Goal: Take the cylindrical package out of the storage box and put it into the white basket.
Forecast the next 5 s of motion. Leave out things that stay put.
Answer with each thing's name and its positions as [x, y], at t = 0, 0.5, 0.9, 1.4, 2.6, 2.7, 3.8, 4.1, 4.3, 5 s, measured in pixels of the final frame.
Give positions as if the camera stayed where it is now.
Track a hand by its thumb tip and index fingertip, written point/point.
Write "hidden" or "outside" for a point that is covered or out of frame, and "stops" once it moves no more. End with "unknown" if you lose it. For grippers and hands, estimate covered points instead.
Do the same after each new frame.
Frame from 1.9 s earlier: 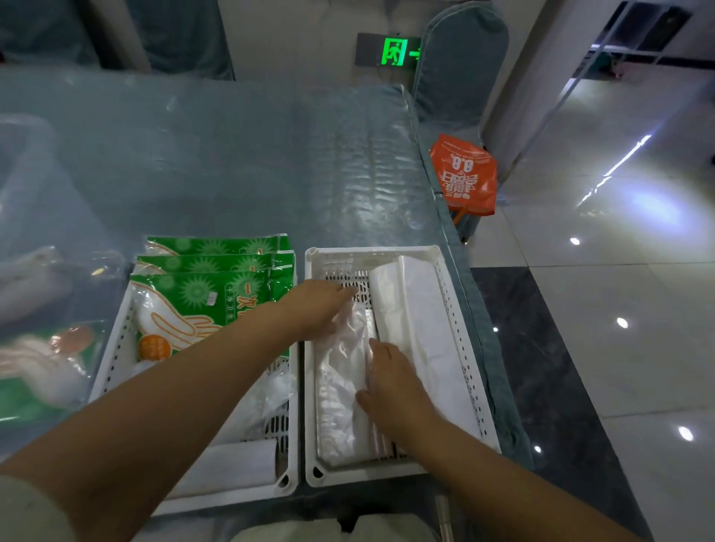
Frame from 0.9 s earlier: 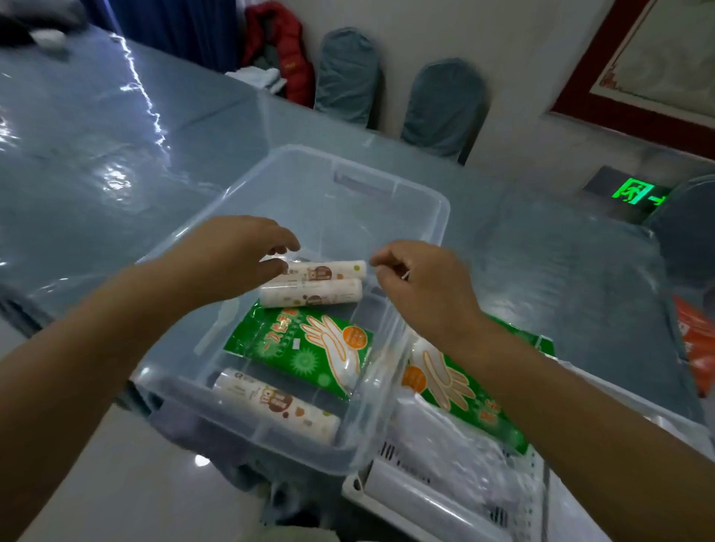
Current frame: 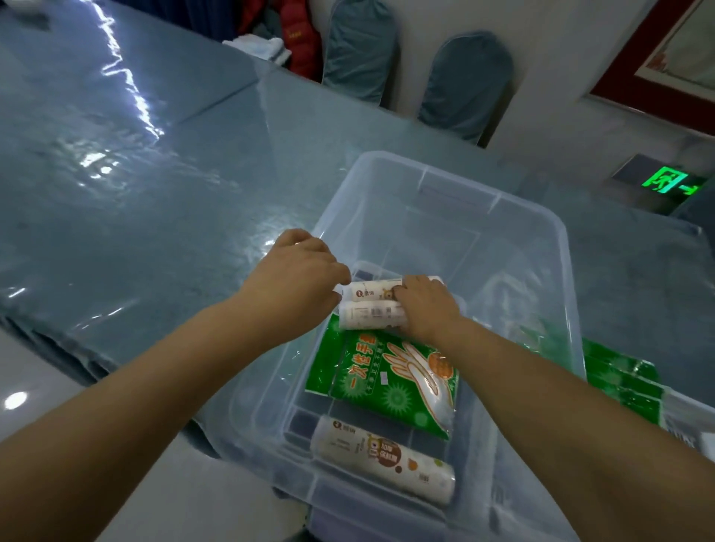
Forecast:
white printed paper roll: [380, 314] [531, 233] [668, 343] [542, 492] [577, 528] stops
white printed cylindrical package: [378, 289] [378, 289] [378, 289] [378, 289] [397, 296] [402, 295] [651, 396] [637, 420] [661, 425] [663, 415]
thin clear plastic bag: [575, 499] [575, 499] [575, 499] [575, 499] [575, 499] [575, 499] [575, 499] [575, 499] [579, 483] [583, 478]
left hand: [343, 286]/[354, 272] [418, 286]/[411, 278] [649, 370]/[621, 365] [678, 401]/[655, 393] [386, 307]/[383, 286] [389, 305]/[387, 286] [677, 408]/[672, 362] [624, 476]/[606, 451] [577, 487]/[579, 448] [575, 467]/[570, 449]
right hand: [388, 324]/[395, 299] [539, 242]/[560, 246] [687, 355]/[701, 369] [588, 540]/[586, 490] [576, 304]/[567, 303] [577, 305]/[568, 305] [687, 447]/[713, 412] [678, 478]/[695, 450] [695, 480]/outside [699, 470]/outside

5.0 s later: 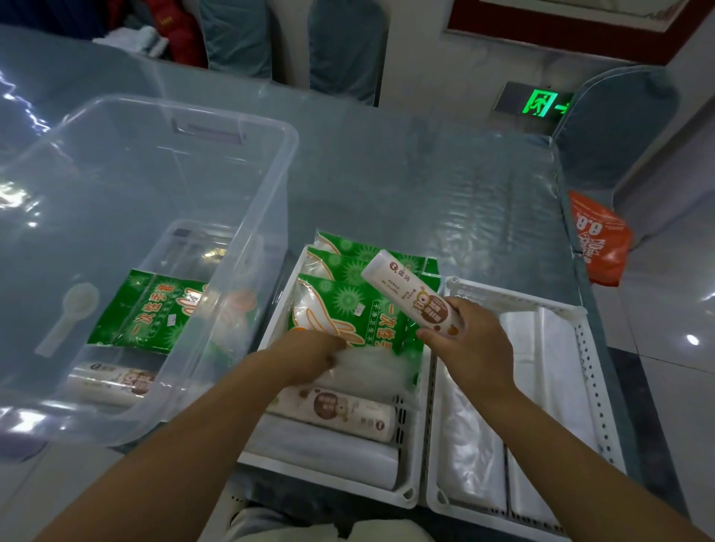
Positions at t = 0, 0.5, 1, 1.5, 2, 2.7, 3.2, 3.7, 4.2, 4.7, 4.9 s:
white printed cylindrical package: [413, 294] [369, 338] [339, 378] [348, 379] stops
thin clear plastic bag: [371, 372] [355, 237] [360, 284] [363, 329] [362, 326] [375, 330] [379, 329] [377, 330] [350, 324] stops
left hand: [332, 358]/[343, 346] [305, 246]/[308, 256] [315, 284]/[315, 288] [348, 309]/[351, 307] [340, 337]/[338, 291] [354, 301]/[353, 281] [346, 278]/[352, 277] [351, 313]/[346, 301] [343, 352]/[340, 353] [296, 280]/[309, 272] [190, 233]/[211, 226]
right hand: [414, 330]/[434, 308] [383, 370]/[400, 331] [381, 348]/[378, 347] [377, 322]/[380, 321] [386, 319]/[400, 293] [391, 244]/[391, 238] [374, 261]/[373, 254] [382, 263]/[383, 257] [366, 361]/[372, 359] [341, 265]/[346, 276] [284, 254]/[291, 266]

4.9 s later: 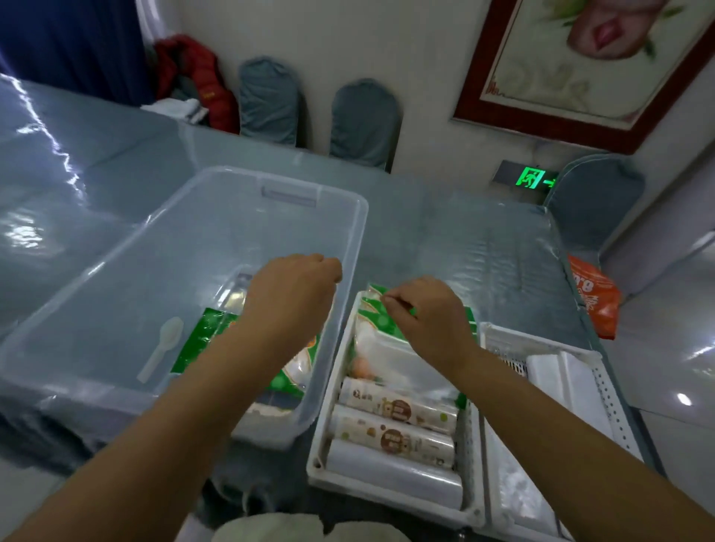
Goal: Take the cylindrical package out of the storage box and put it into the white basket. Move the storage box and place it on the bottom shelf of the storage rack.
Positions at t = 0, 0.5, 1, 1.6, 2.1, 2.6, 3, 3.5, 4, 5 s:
clear plastic storage box: [207, 302] [271, 301] [264, 286] [495, 403] outside outside outside outside outside outside
left hand: [324, 279]/[336, 275] [98, 271]/[114, 254] [24, 250]/[58, 221] [182, 395]/[238, 327] unknown
right hand: [387, 297]/[391, 306] [309, 314]/[333, 290] [306, 339]/[316, 310] outside unknown

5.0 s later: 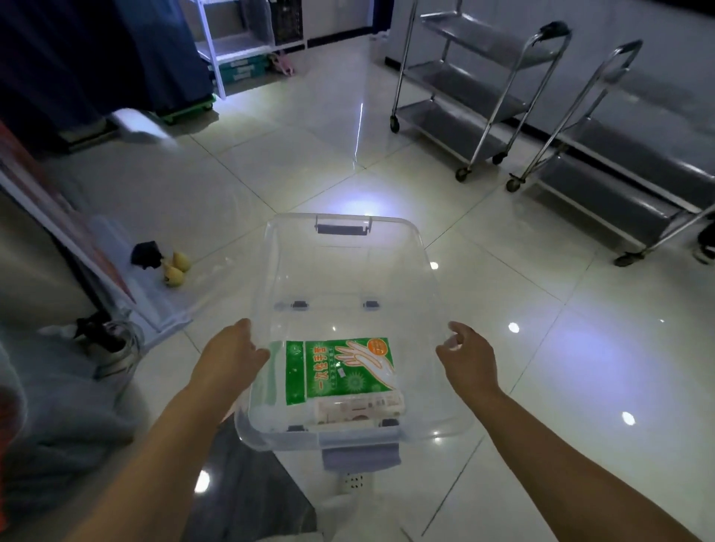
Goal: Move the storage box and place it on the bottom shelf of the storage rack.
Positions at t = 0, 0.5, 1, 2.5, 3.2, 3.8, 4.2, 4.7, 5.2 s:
clear plastic storage box: [349, 338] [336, 223] [310, 137] [280, 14] outside outside outside [248, 0] [238, 15]
left hand: [262, 348]/[250, 337] [270, 225]/[258, 217] [257, 128]/[250, 125] [246, 3]/[244, 3] outside outside outside [233, 2]/[228, 4] [222, 15]/[218, 16]
right hand: [440, 344]/[449, 323] [404, 220]/[408, 210] [363, 132]/[369, 125] [310, 12]/[315, 8] outside outside outside [268, 1]/outside [255, 13]/[254, 11]

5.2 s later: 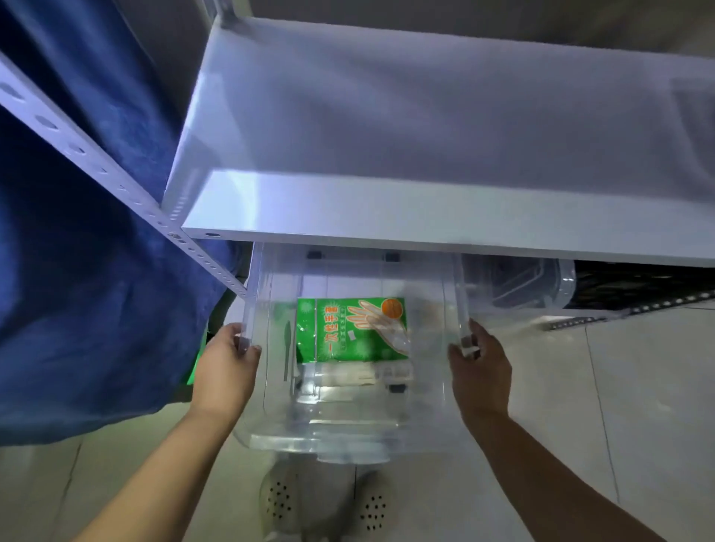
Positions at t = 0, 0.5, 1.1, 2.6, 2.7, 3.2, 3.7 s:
clear plastic storage box: [352, 341] [351, 306] [351, 309] [332, 316] [332, 316] [340, 310] [341, 275]
clear plastic box lid: [525, 283] [525, 283] [521, 283] [357, 302] [356, 303] [350, 302] [345, 269]
left hand: [250, 345]/[244, 326] [260, 283]/[251, 265] [269, 363]/[251, 333] [203, 357]/[211, 341] [210, 355]/[217, 339] [255, 347]/[252, 356] [267, 271]/[263, 269]
right hand: [451, 346]/[466, 321] [437, 290]/[453, 268] [562, 271]/[554, 271] [228, 361]/[248, 337] [234, 362]/[251, 334] [439, 354]/[431, 362] [432, 271]/[423, 284]

